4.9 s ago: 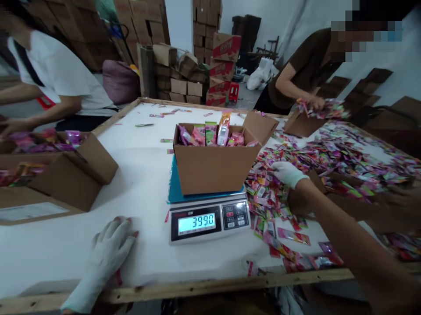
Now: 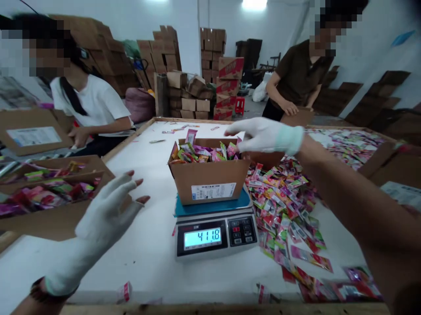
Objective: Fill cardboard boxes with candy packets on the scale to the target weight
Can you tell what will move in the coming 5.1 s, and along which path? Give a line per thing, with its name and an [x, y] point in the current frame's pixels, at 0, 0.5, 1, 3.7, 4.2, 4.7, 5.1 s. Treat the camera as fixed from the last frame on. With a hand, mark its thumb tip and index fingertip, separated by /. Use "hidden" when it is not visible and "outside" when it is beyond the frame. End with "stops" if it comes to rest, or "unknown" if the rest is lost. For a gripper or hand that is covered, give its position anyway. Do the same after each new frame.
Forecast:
green candy packet: [224, 151] [232, 142] [299, 151] hidden hidden hidden hidden
pink candy packets: hidden hidden hidden [231, 147] [225, 150] [306, 151] hidden
left hand: [141, 195]/[140, 182] [115, 227]/[117, 220] [116, 219]/[113, 211] [100, 253]/[81, 242] unknown
right hand: [234, 151]/[223, 139] [232, 133]/[232, 131] [306, 144]/[307, 138] [256, 152]/[241, 131] [237, 151]/[227, 152] [318, 165]/[302, 141] [275, 161]/[285, 156]

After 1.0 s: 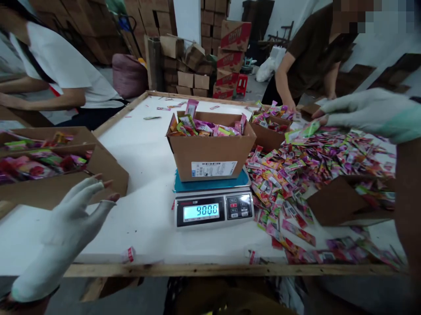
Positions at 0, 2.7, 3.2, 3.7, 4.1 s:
pink candy packets: hidden [234, 122] [227, 126] [312, 130] hidden
left hand: [111, 191]/[107, 184] [99, 223]/[77, 213] unknown
right hand: [313, 123]/[314, 118] [261, 128]/[247, 103] [240, 127]/[229, 128] [321, 146]/[309, 120] [283, 135]/[293, 132]

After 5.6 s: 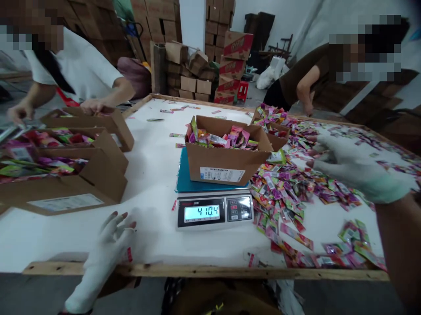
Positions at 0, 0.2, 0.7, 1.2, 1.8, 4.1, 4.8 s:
cardboard candy box with white label: [225, 156] [225, 156] [225, 156] [225, 156] [229, 154] [55, 174] [55, 174]
left hand: [129, 223]/[129, 218] [137, 211]/[132, 203] [155, 200]/[151, 194] [149, 170]/[142, 154] [220, 164]/[212, 165] [75, 197]/[60, 181] [144, 226]/[140, 216]
right hand: [301, 166]/[302, 150] [284, 173]/[281, 148] [301, 158]/[313, 146] [300, 156]/[300, 148] [248, 128]/[239, 128] [253, 151]/[251, 139] [226, 130]/[226, 125]

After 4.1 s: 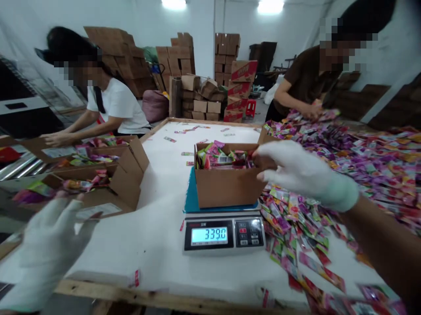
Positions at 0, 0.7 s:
left hand: [99, 213]/[90, 198] [155, 243]/[152, 232]
right hand: [258, 170]/[255, 159] [231, 150]/[231, 145]

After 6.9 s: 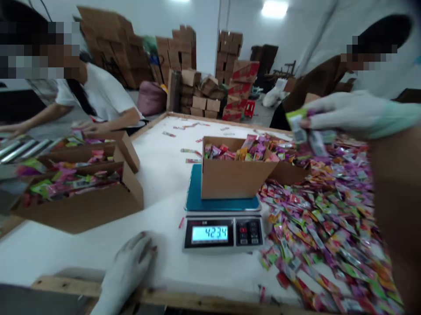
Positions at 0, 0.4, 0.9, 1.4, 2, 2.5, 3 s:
bunch of orange and pink candy packets: hidden [242, 148] [244, 154] [279, 137] hidden hidden hidden
right hand: [291, 116]/[292, 119] [259, 141]/[259, 130] [248, 164]/[238, 155] [285, 120]/[285, 128] [252, 145]/[262, 142] unknown

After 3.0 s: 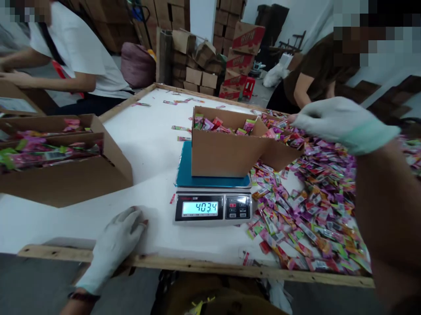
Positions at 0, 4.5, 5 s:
left hand: [141, 220]/[141, 214] [139, 208]/[139, 201] [146, 204]/[142, 200]
right hand: [281, 116]/[303, 129] [246, 156]/[231, 120] [292, 128]/[289, 107]

